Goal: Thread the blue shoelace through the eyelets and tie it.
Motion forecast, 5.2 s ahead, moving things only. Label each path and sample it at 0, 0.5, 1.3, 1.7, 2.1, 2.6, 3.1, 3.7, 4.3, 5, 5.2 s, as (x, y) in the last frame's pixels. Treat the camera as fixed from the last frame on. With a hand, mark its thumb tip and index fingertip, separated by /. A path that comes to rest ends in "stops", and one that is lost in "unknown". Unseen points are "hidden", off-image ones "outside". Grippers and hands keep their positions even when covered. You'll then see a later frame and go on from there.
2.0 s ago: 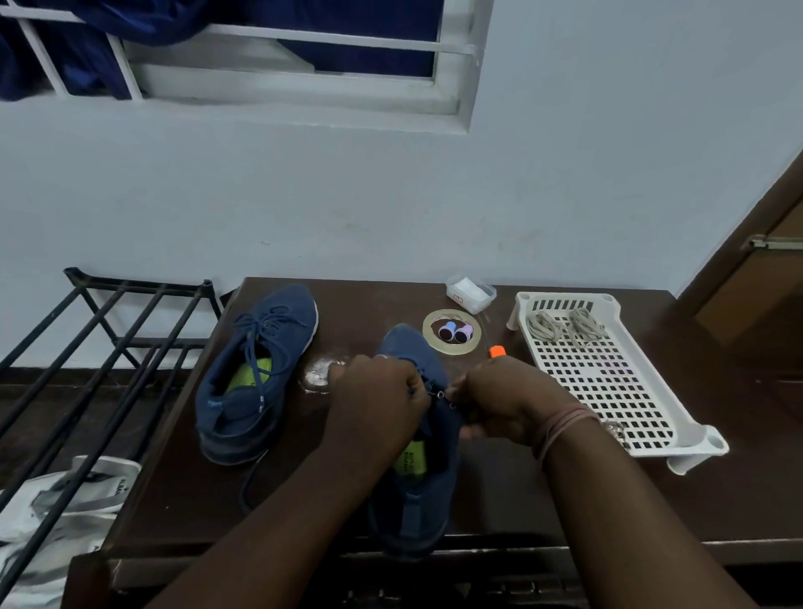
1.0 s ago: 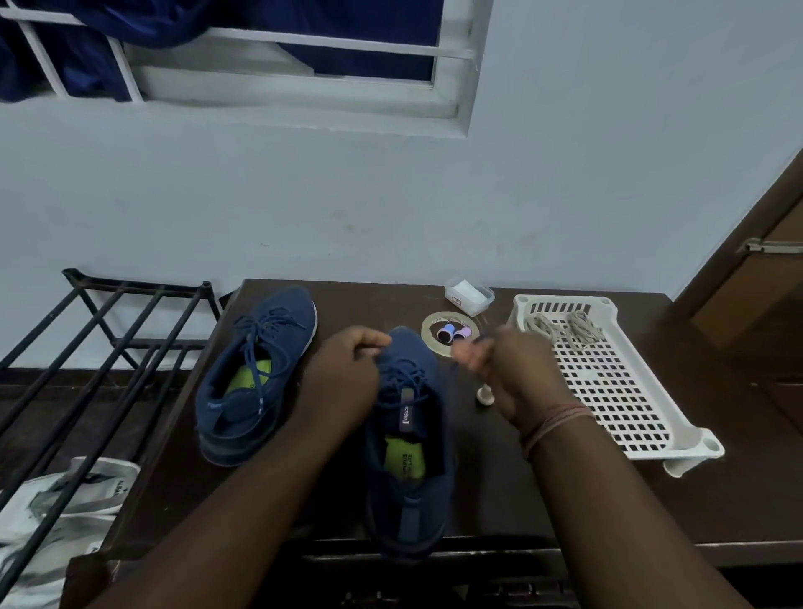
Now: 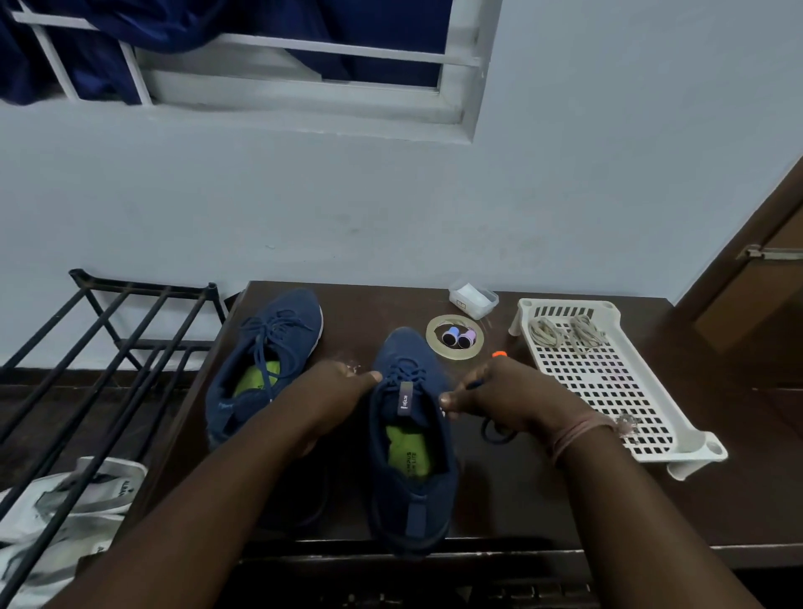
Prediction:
blue shoelace: (410, 374) (409, 383) (456, 404) (467, 408) (442, 387) (431, 387) (424, 381) (412, 377) (414, 379) (382, 390) (377, 387)
left hand: (388, 370)/(380, 390) (342, 365)/(328, 382) (379, 383)/(375, 394) (424, 393)/(391, 404) (419, 384)/(405, 398) (414, 385)/(384, 407) (410, 373)/(404, 389) (408, 383)/(407, 386) (395, 393)/(381, 401) (376, 390)/(376, 391) (367, 388)/(380, 392)
right hand: (438, 399)/(459, 420) (490, 399)/(507, 387) (496, 389)/(493, 386) (489, 383)/(498, 392) (437, 381)/(452, 392) (438, 385)/(441, 394) (435, 382)/(440, 390) (422, 378)/(419, 369) (427, 342)/(423, 353) (392, 390)/(402, 399) (396, 388)/(400, 407)

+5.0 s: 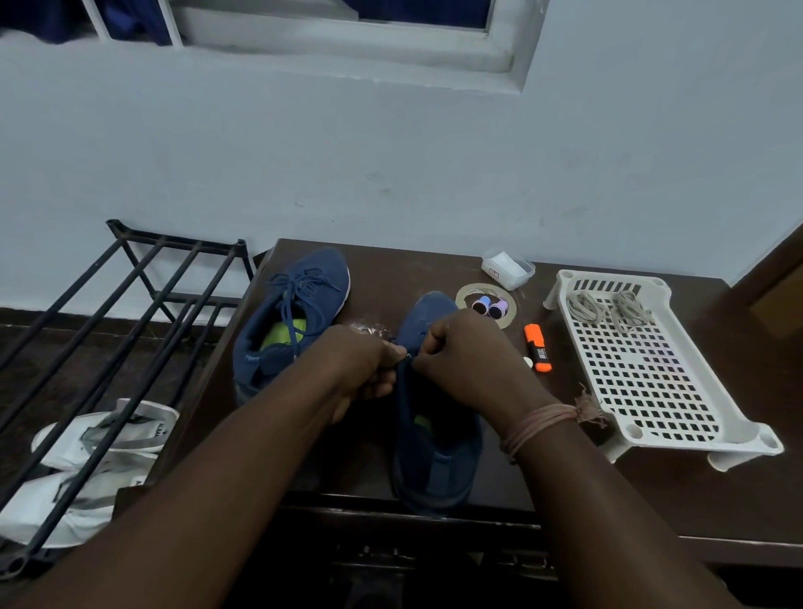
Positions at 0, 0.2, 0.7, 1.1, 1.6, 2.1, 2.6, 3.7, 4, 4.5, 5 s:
blue shoelace: (409, 354) (404, 351) (367, 340) (398, 326) (398, 356) (414, 322) (400, 317) (426, 344) (428, 348) (435, 349) (466, 346)
left hand: (403, 353)/(403, 354) (394, 351)/(407, 356) (290, 240)/(291, 248) (352, 232)/(370, 275) (388, 333)/(363, 370) (404, 251)/(417, 275) (393, 276)/(399, 265) (415, 340)/(411, 352) (414, 348)/(408, 357) (430, 351)/(432, 355) (392, 313)/(403, 319)
right hand: (419, 355)/(430, 364) (424, 353)/(427, 372) (447, 397)/(468, 382) (448, 387)/(457, 373) (463, 381)/(464, 380) (422, 343)/(440, 343) (410, 340)/(401, 374) (428, 348)/(449, 381) (432, 362)/(432, 374) (443, 349)/(434, 360) (575, 280)/(567, 277)

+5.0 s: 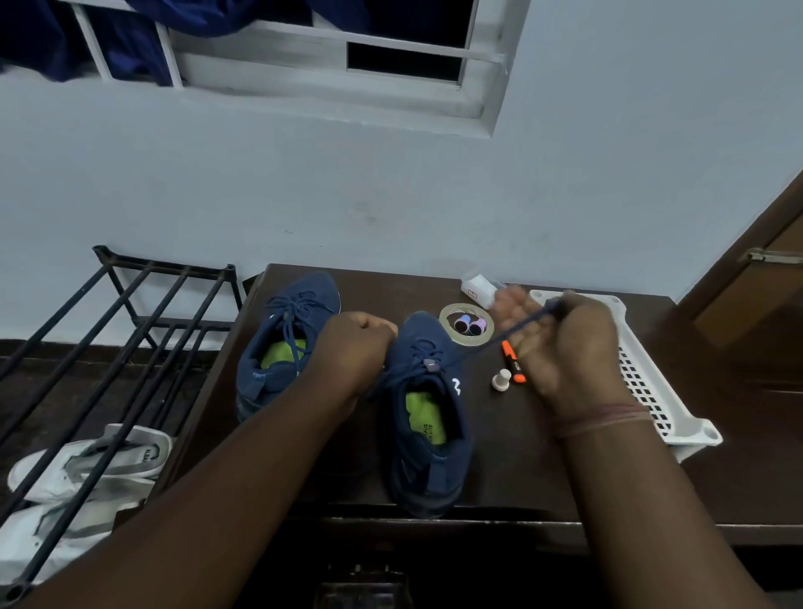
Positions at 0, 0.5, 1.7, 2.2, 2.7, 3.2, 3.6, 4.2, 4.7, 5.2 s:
blue sneaker with green insole: (428, 412) (432, 414) (434, 424) (432, 415) (442, 418) (444, 420) (440, 420) (432, 414) stops
blue shoelace: (454, 358) (455, 353) (456, 342) (415, 362) (451, 374) (449, 374) (454, 374) (432, 363) stops
left hand: (388, 331)/(398, 335) (421, 407)/(404, 362) (462, 327)/(462, 283) (347, 254)/(351, 240) (443, 371)/(437, 380) (444, 370)/(440, 381) (444, 382)/(436, 401) (393, 377)/(399, 385) (402, 361)/(385, 383) (403, 361)/(390, 378)
right hand: (545, 299)/(537, 296) (518, 293)/(513, 314) (467, 276)/(441, 252) (447, 387)/(469, 395) (471, 381)/(469, 380) (461, 379)/(459, 383) (461, 380)/(459, 382) (463, 377)/(465, 392) (482, 392)/(479, 373) (468, 387)/(458, 391)

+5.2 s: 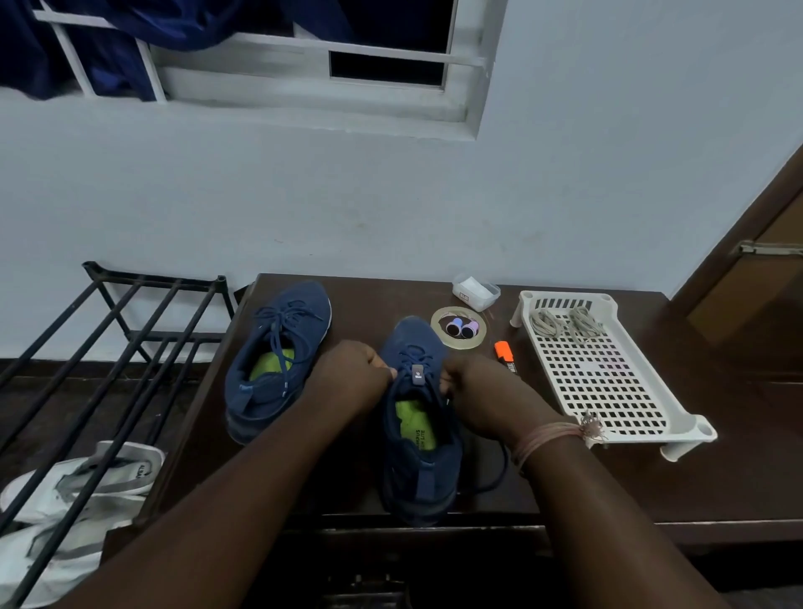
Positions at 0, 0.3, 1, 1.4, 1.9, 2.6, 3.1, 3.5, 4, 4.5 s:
blue shoelace: (418, 369) (418, 375) (432, 374) (446, 358) (475, 292) (415, 320) (398, 364) (392, 362) (391, 367) (399, 300)
left hand: (392, 367)/(380, 385) (369, 369)/(351, 385) (377, 313)/(397, 324) (388, 263)/(432, 231) (497, 57)/(490, 90) (411, 315)/(435, 272) (398, 362)/(391, 373) (386, 351)/(390, 362) (401, 341)/(390, 366) (292, 260)/(281, 275)
right hand: (458, 392)/(448, 396) (487, 381)/(483, 393) (490, 331)/(471, 339) (538, 233)/(497, 199) (534, 107)/(515, 137) (432, 311)/(420, 305) (402, 344)/(414, 343) (402, 369)/(389, 378) (397, 365)/(392, 341) (522, 256)/(519, 273)

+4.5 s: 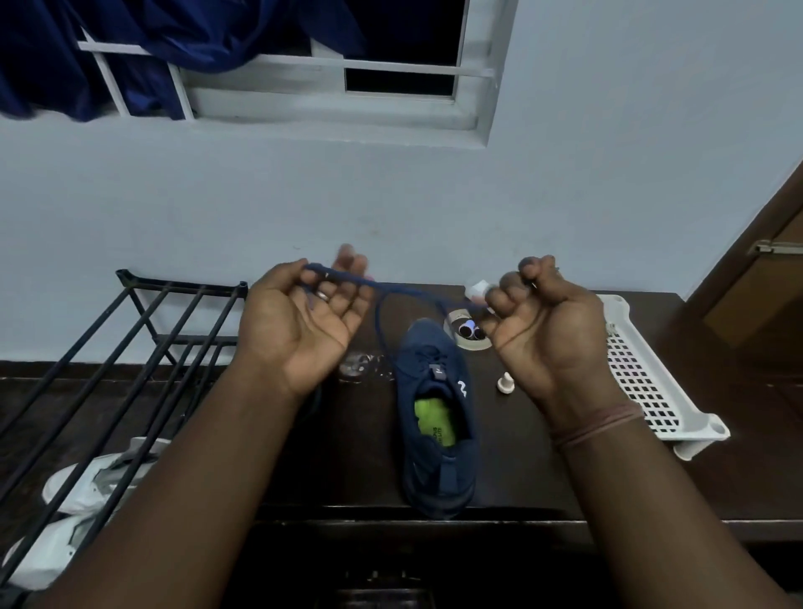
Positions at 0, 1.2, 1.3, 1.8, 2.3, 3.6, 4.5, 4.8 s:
blue shoelace: (414, 301) (436, 370) (438, 373) (431, 375) (439, 359) (433, 355) stops
left hand: (315, 265)/(305, 279) (412, 369)/(415, 364) (414, 371)/(405, 381) (378, 385)/(373, 374) (415, 327)/(429, 334) (423, 342)/(420, 330) (429, 351)/(424, 348) (427, 350)/(415, 354)
right hand: (530, 259)/(527, 275) (460, 385)/(464, 389) (463, 380)/(467, 388) (460, 387)/(463, 395) (456, 318)/(450, 333) (450, 357)/(441, 342) (438, 347)/(443, 339) (428, 357)/(435, 341)

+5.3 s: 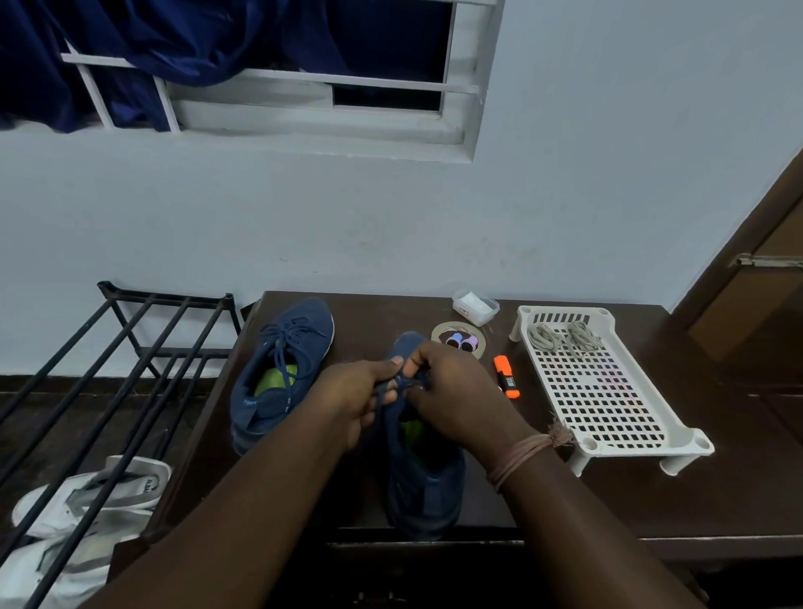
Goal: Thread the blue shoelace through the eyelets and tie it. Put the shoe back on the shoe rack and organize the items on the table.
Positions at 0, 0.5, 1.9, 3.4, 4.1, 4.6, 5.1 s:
blue sneaker with green insole: (422, 439) (422, 439) (349, 379) (57, 432) (15, 448) (15, 448) hidden
blue sneaker with green insole: (280, 374) (280, 374) (295, 379) outside outside outside hidden
blue shoelace: (401, 380) (412, 385) (322, 354) outside outside hidden hidden
left hand: (403, 361)/(402, 372) (362, 365)/(373, 367) (258, 403)/(263, 403) outside outside (360, 358)/(364, 363) (451, 294)/(445, 284)
right hand: (412, 385)/(406, 376) (475, 410)/(484, 409) (361, 397)/(371, 383) (40, 414)/(21, 421) (82, 396)/(101, 388) (407, 350)/(414, 356) (474, 305)/(480, 298)

